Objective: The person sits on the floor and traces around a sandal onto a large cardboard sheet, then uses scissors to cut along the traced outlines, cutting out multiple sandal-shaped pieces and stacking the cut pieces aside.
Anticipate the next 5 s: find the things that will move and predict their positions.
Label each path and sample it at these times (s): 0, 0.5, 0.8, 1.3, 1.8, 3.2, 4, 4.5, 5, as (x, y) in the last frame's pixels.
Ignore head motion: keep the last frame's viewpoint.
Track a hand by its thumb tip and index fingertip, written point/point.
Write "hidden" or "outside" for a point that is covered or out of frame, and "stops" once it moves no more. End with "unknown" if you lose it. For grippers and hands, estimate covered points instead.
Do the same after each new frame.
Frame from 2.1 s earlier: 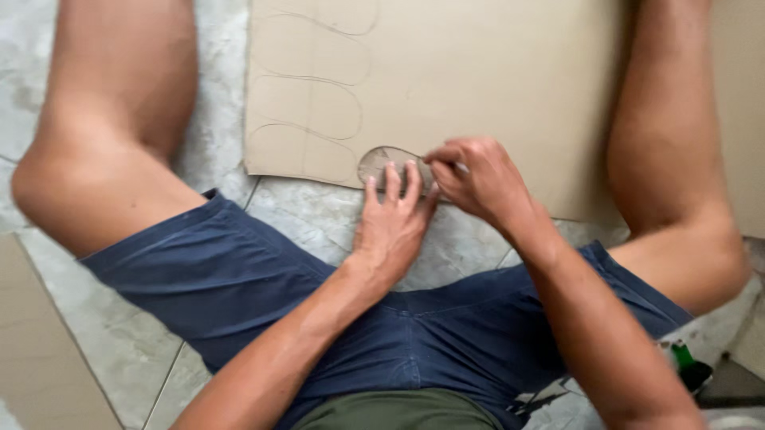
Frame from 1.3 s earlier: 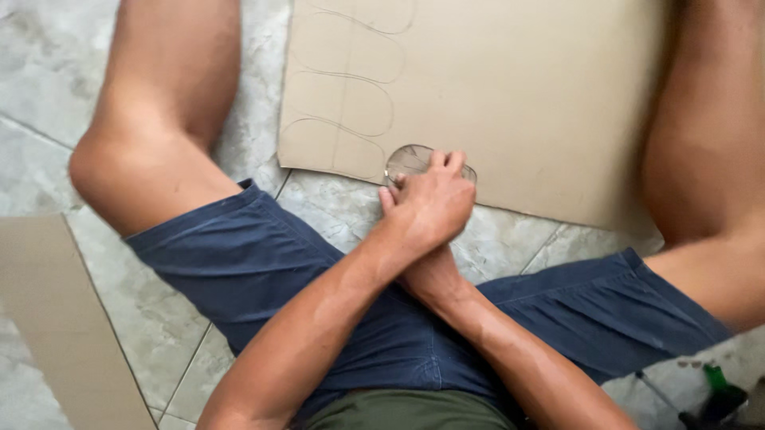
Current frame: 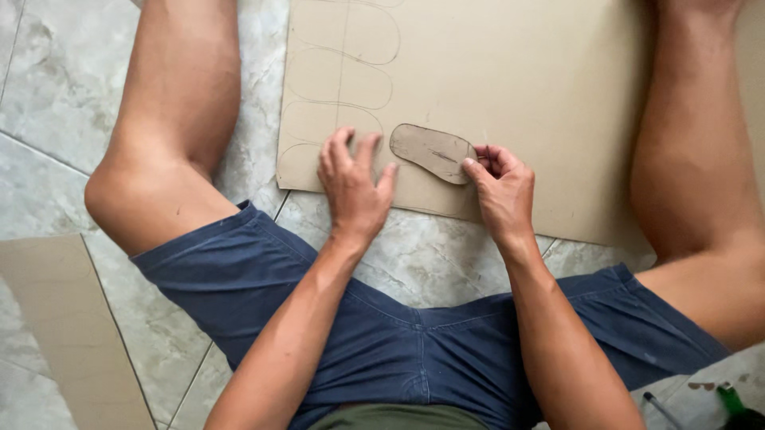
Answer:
sole-shaped cardboard template: (433, 153) (435, 157) (436, 160) (434, 158) (437, 155) (432, 154) (435, 158) (444, 168) outside
thin pen refill: hidden (488, 174) (491, 179) (486, 176) (523, 162) hidden hidden (517, 201) (524, 184)
left hand: (392, 169)/(377, 140) (399, 171)/(389, 148) (401, 173)/(391, 151) (400, 171)/(387, 143) (450, 209)/(458, 169) (458, 181)/(460, 177) (447, 174)/(453, 170) (432, 176)/(429, 148) outside
right hand: (468, 160)/(474, 148) (464, 179)/(482, 149) (465, 189)/(484, 158) (463, 187)/(480, 158) (523, 127)/(512, 141) (440, 236)/(432, 224) (452, 218)/(449, 203) (501, 173)/(491, 163) (505, 179)/(492, 164)

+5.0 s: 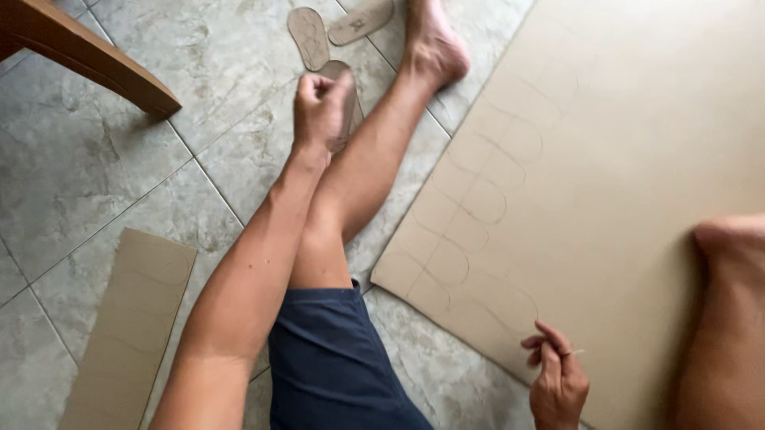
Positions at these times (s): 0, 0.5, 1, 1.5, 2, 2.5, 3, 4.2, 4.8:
sole-shaped cardboard template: (327, 84) (293, 34) (321, 36) (385, 69) (384, 58) (358, 120) (366, 72) outside outside
sole-shaped cardboard template: (308, 37) (308, 37) (331, 66) hidden hidden hidden hidden hidden hidden
thin pen refill: (567, 355) (549, 347) (511, 230) (499, 139) (537, 220) (547, 279) (566, 341) hidden hidden
left hand: (446, 44)/(415, 19) (454, 25)/outside (316, 38)/(286, 28) (375, 74)/(370, 37) (372, 68)/(352, 45) (366, 141)/(331, 113) (365, 82)/(356, 80) outside outside
right hand: (550, 343)/(541, 325) (530, 337)/(519, 328) (504, 217)/(484, 208) (480, 127)/(459, 130) (524, 201)/(505, 200) (532, 262)/(517, 256) (551, 322)/(535, 311) outside outside

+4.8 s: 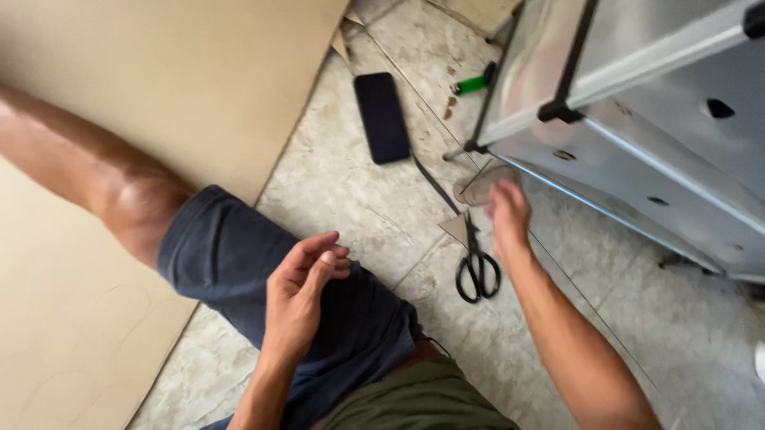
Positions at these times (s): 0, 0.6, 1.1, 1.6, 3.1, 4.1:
black scissors: (475, 259) (475, 259) (431, 270) (350, 291) (190, 319) (157, 299)
large cardboard sheet: (143, 102) (143, 102) (143, 102) (143, 102) (127, 248) (96, 248)
left hand: (328, 254)/(338, 237) (228, 273)/(247, 253) (196, 315)/(202, 300) (159, 340)/(178, 322) (142, 352)/(165, 334) (140, 350)/(160, 330)
right hand: (494, 186)/(494, 181) (444, 249)/(456, 240) (413, 224)/(419, 216) (341, 278)/(345, 291) (188, 330)/(223, 344) (162, 295)/(203, 319)

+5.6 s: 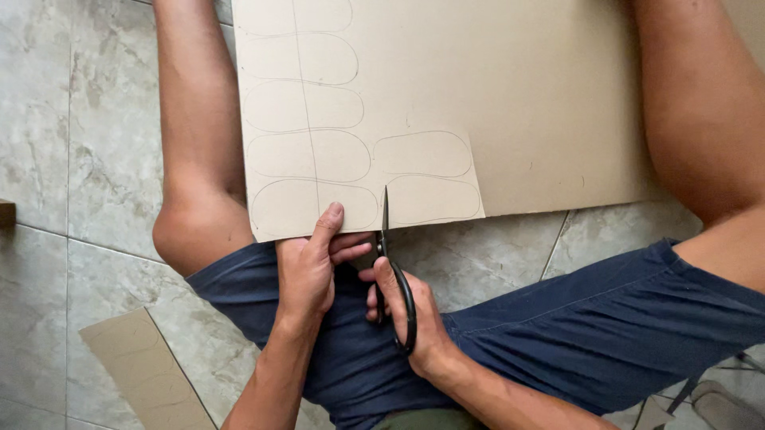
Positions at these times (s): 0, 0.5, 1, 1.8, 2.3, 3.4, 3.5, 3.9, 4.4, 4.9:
black scissors: (388, 263) (389, 259) (400, 225) (380, 184) (378, 167) (380, 164) (378, 158) (373, 121) (367, 75) (361, 21)
large cardboard sheet: (466, 102) (456, 101) (460, 85) outside stops
cardboard strip with traced outlines: (308, 131) (306, 134) (311, 130) (309, 120) (309, 110) (304, 94) (302, 93) (297, 70) (289, 51) (274, 32)
left hand: (335, 207)/(340, 197) (334, 209)/(341, 200) (334, 210)/(350, 212) (330, 211)/(352, 215) (360, 239)/(373, 232) (326, 200)/(328, 163) (323, 200)/(325, 162) (306, 182)/(306, 144) (286, 170)/(279, 123) (245, 175)/(239, 111)
right hand: (385, 260)/(361, 281) (379, 254)/(371, 286) (401, 211)/(382, 256) (371, 175)/(373, 221) (369, 160)/(372, 202) (374, 168)/(365, 191) (372, 161)/(364, 184) (368, 129)/(371, 153) (366, 80)/(370, 108) (358, 28)/(368, 57)

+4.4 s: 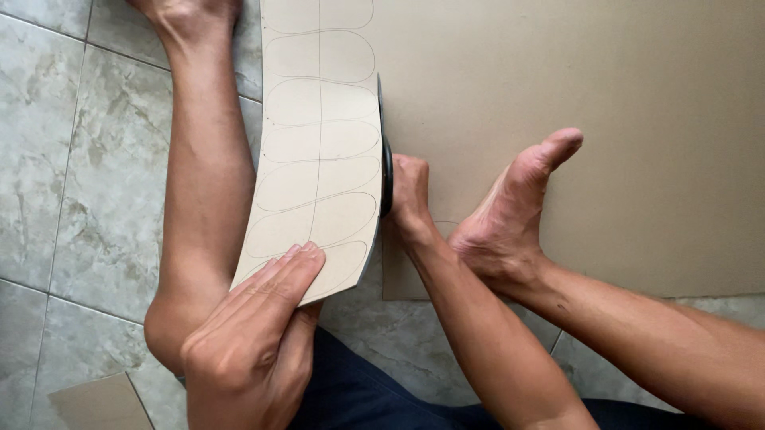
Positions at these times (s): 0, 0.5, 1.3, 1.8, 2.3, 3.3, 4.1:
black scissors: (385, 149) (384, 99) (383, 4) (386, 59) outside outside (388, 2)
cardboard strip with traced outlines: (319, 155) (307, 141) (282, 124) outside outside (298, 68) (273, 41)
left hand: (310, 292)/(310, 252) (268, 306)/(272, 249) (203, 350)/(206, 290) (125, 124)/outside (308, 54)/outside (380, 50)/(362, 35) (359, 12)/(344, 2)
right hand: (383, 155)/(384, 182) (380, 105)/(387, 133) outside/(374, 37) (366, 24)/(366, 59) outside/(458, 36) outside/(582, 22) (377, 23)/(363, 41)

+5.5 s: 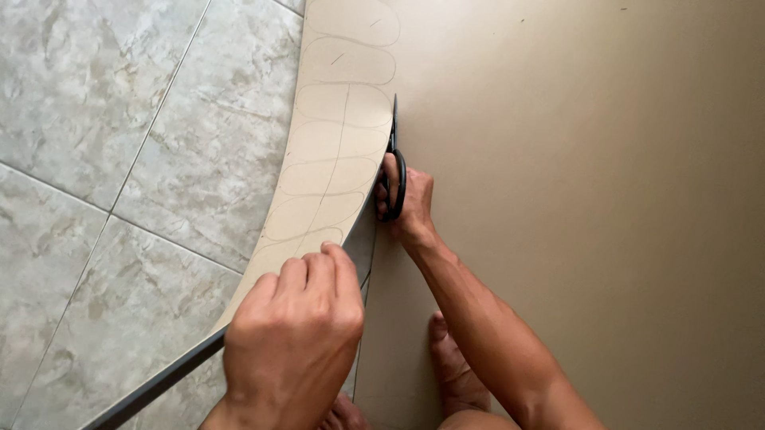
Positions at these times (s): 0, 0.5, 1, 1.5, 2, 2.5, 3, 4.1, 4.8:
black scissors: (394, 155) (397, 123) (397, 90) (390, 62) (398, 67) (400, 68) (406, 35) outside outside
cardboard strip with traced outlines: (305, 221) (316, 155) (313, 142) (306, 86) (337, 83) (338, 58) (341, 17) outside outside
left hand: (327, 278)/(320, 249) (284, 305)/(265, 241) (220, 315)/(222, 282) (108, 238)/(94, 189) (413, 84)/(386, 20) (363, 93)/(361, 59) (356, 60)/(355, 34) (319, 38)/(318, 2) outside
right hand: (384, 157)/(381, 181) (387, 122)/(383, 149) (388, 88)/(383, 117) (383, 55)/(376, 90) (388, 63)/(383, 88) (389, 71)/(387, 100) (393, 35)/(389, 64) outside outside

